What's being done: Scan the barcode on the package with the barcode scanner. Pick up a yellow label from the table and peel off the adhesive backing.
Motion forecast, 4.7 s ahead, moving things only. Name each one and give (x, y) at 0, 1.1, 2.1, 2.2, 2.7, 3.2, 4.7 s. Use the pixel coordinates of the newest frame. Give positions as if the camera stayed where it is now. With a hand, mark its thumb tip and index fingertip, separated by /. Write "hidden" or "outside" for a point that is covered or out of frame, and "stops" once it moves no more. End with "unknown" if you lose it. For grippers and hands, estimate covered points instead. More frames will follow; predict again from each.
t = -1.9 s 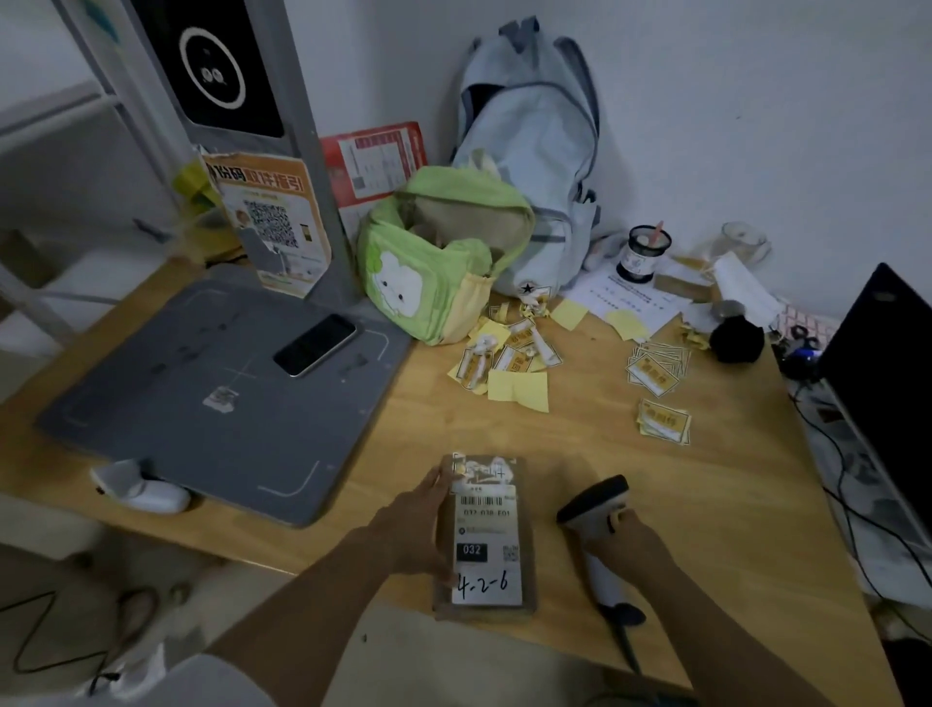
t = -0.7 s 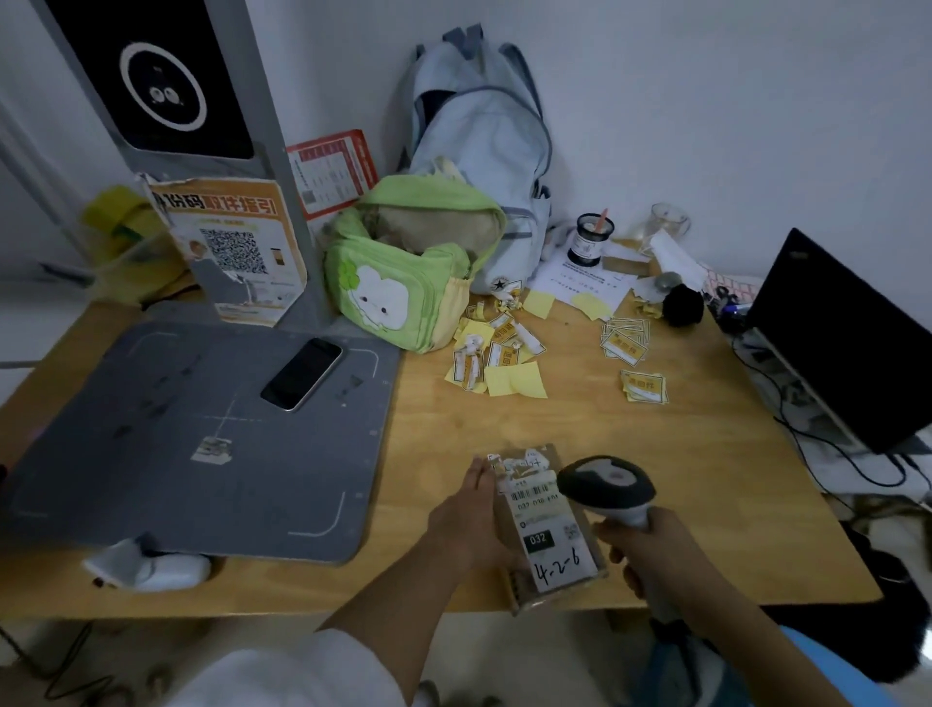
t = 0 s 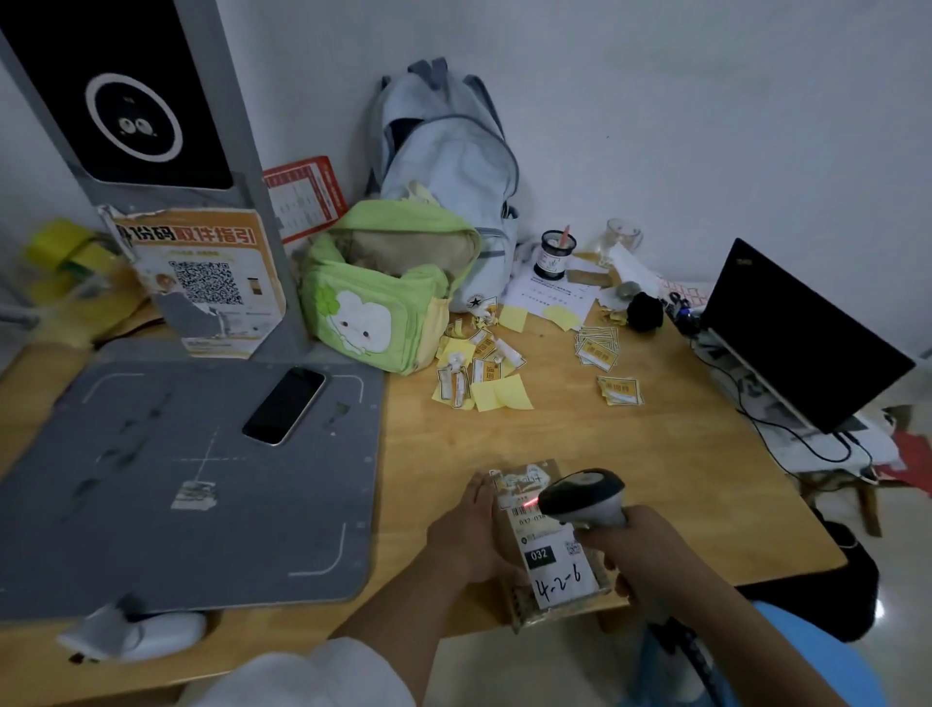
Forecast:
brown cardboard package with white shipping label: (546, 544) (546, 542) (545, 522) (544, 522) (546, 524) (536, 502) (536, 502)
gray and black barcode scanner: (609, 532) (607, 543) (637, 510) (635, 519) (631, 538) (617, 504) (617, 504)
left hand: (526, 580)/(492, 470) (530, 576)/(492, 472) (535, 550)/(499, 446) (535, 552)/(499, 448) (520, 472)/(510, 456) (590, 372)/(575, 368) (619, 367)/(615, 372)
right hand: (579, 533)/(588, 549) (570, 541)/(584, 559) (621, 520)/(639, 527) (630, 531)/(641, 534) (629, 505)/(636, 527) (683, 343)/(678, 343) (637, 368)/(643, 365)

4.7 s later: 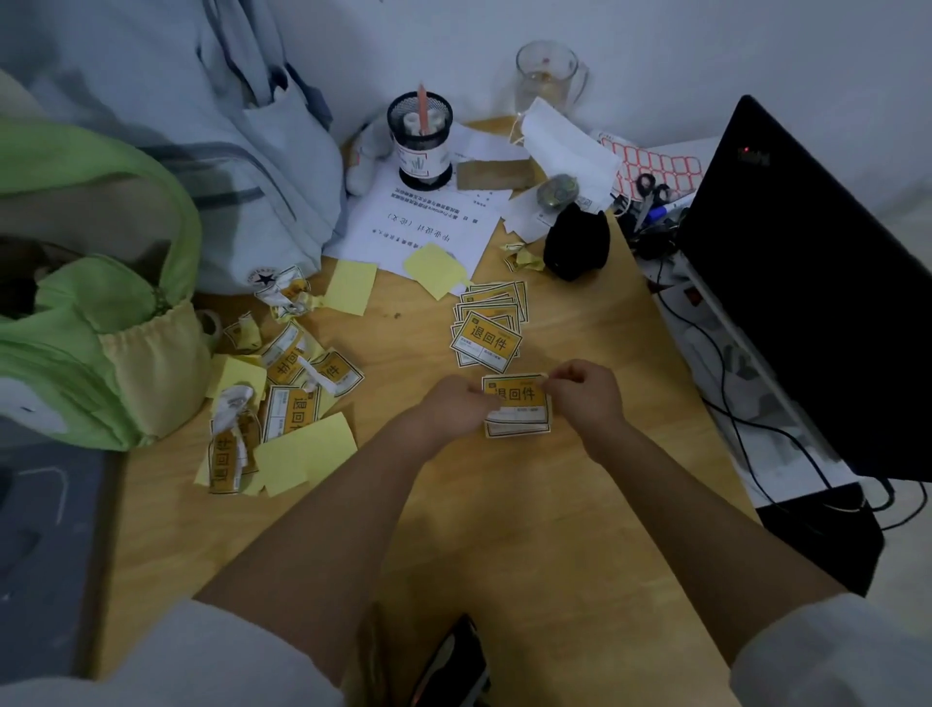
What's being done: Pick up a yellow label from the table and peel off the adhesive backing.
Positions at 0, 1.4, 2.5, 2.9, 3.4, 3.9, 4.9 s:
yellow return label: (514, 399) (483, 351) (451, 309) (424, 311) outside hidden hidden
yellow return label: (518, 427) (467, 392) (441, 412) stops
left hand: (499, 396)/(495, 405) (432, 331)/(474, 365) (372, 283)/(370, 255) (301, 218)/(345, 230) outside unknown
right hand: (538, 383)/(544, 386) (533, 310)/(452, 329) (517, 273)/(485, 274) (511, 270)/(483, 268) (90, 294)/(10, 294) unknown

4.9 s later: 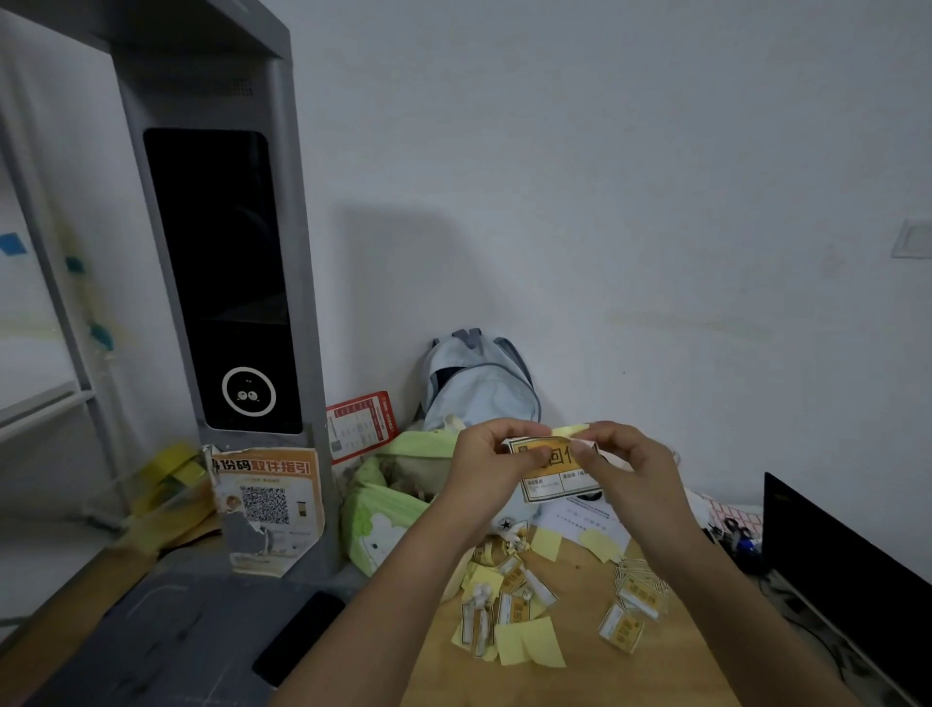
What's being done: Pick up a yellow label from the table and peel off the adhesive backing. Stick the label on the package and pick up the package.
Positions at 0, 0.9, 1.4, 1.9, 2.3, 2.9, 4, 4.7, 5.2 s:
yellow return label: (558, 466) (580, 442) (566, 451) (636, 499) (596, 492) (543, 501) (535, 658) outside outside
pale yellow backing paper: hidden (567, 492) (482, 522) (538, 575) (582, 616) stops
left hand: (550, 451)/(555, 432) (555, 469)/(565, 451) (487, 514)/(487, 513) (542, 565)/(544, 567) (550, 483)/(569, 486) (516, 500)/(525, 481) (514, 648)/(515, 643) outside outside
right hand: (572, 441)/(570, 437) (601, 425)/(590, 429) (589, 450)/(575, 446) (663, 489)/(649, 483) (628, 493)/(609, 475) (564, 498)/(558, 484) (552, 645)/(554, 658) outside outside

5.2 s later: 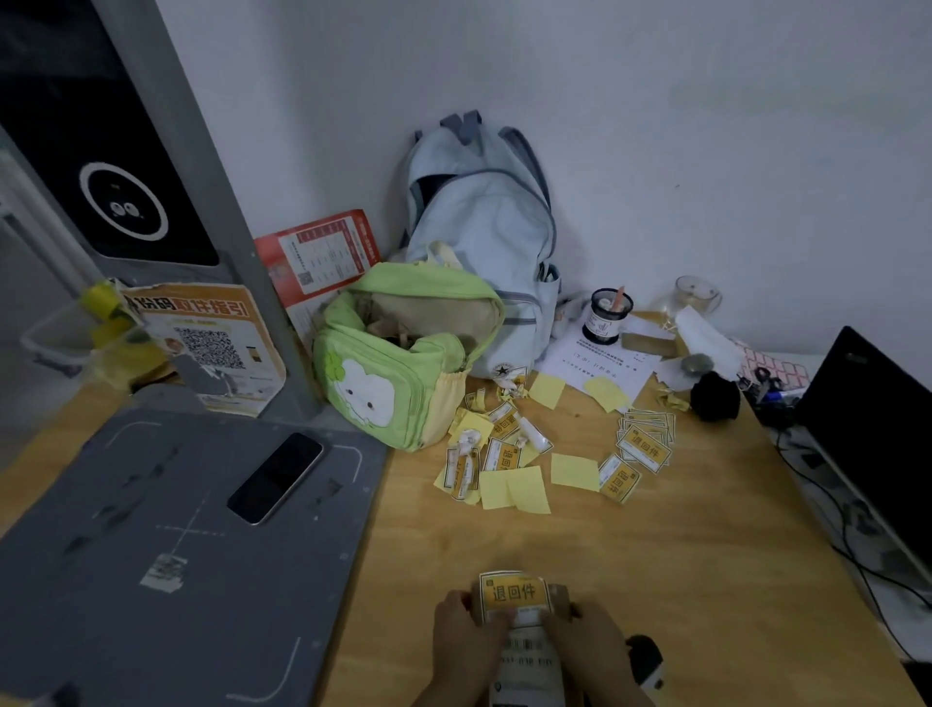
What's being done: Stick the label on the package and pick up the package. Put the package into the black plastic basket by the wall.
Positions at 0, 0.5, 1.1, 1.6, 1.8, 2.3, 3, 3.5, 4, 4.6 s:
brown cardboard package with white shipping label: (527, 656) (551, 523) outside outside hidden hidden hidden hidden hidden hidden
yellow return label: (514, 598) (511, 442) (768, 160) outside outside hidden hidden hidden hidden hidden
left hand: (515, 603)/(487, 598) (503, 444)/(487, 436) (698, 203)/(695, 148) outside outside unknown
right hand: (538, 607)/(544, 640) (542, 460)/(555, 466) (824, 205)/(891, 133) outside outside unknown

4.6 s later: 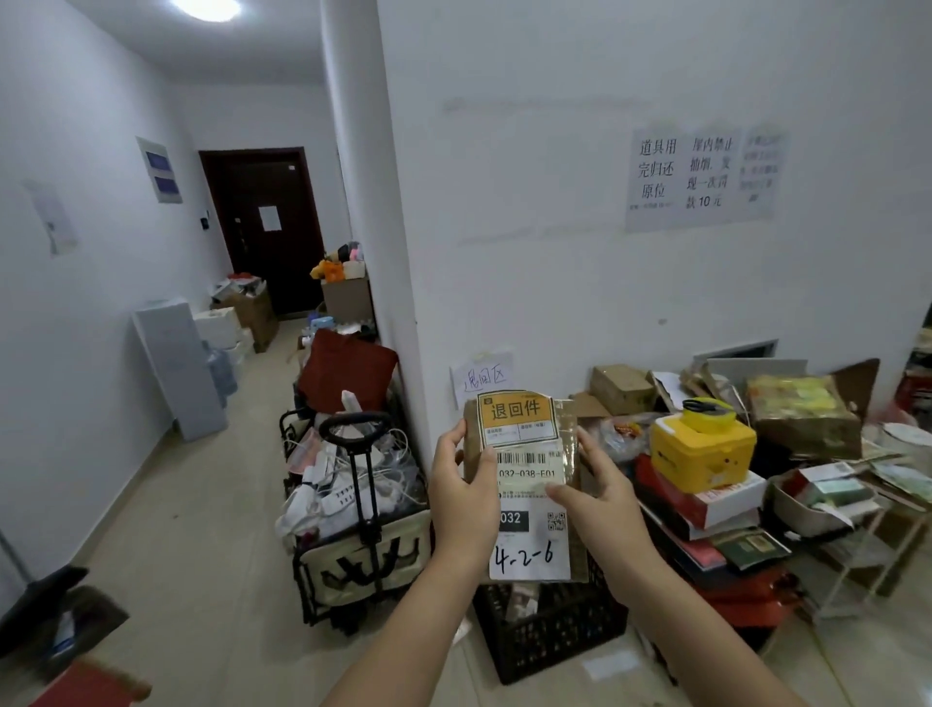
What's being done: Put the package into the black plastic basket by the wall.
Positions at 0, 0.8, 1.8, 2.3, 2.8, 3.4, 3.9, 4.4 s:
brown cardboard package with white shipping label: (526, 488) (599, 350) (537, 351) (529, 408) (528, 467) (523, 497) stops
yellow return label: (517, 417) (583, 338) (528, 363) (520, 423) (518, 479) (512, 506) (514, 518) (514, 518)
left hand: (492, 443)/(479, 417) (570, 360)/(560, 345) (521, 383)/(518, 378) (521, 442)/(513, 442) (518, 503)/(512, 504) (513, 531)/(512, 528) (514, 529)/(516, 523) (499, 437)/(500, 436)
right hand: (544, 485)/(567, 420) (608, 370)/(610, 349) (549, 382)/(550, 371) (539, 445)/(542, 442) (535, 498)/(531, 493) (525, 522)/(529, 515) (528, 524)/(527, 523) (518, 440)/(514, 438)

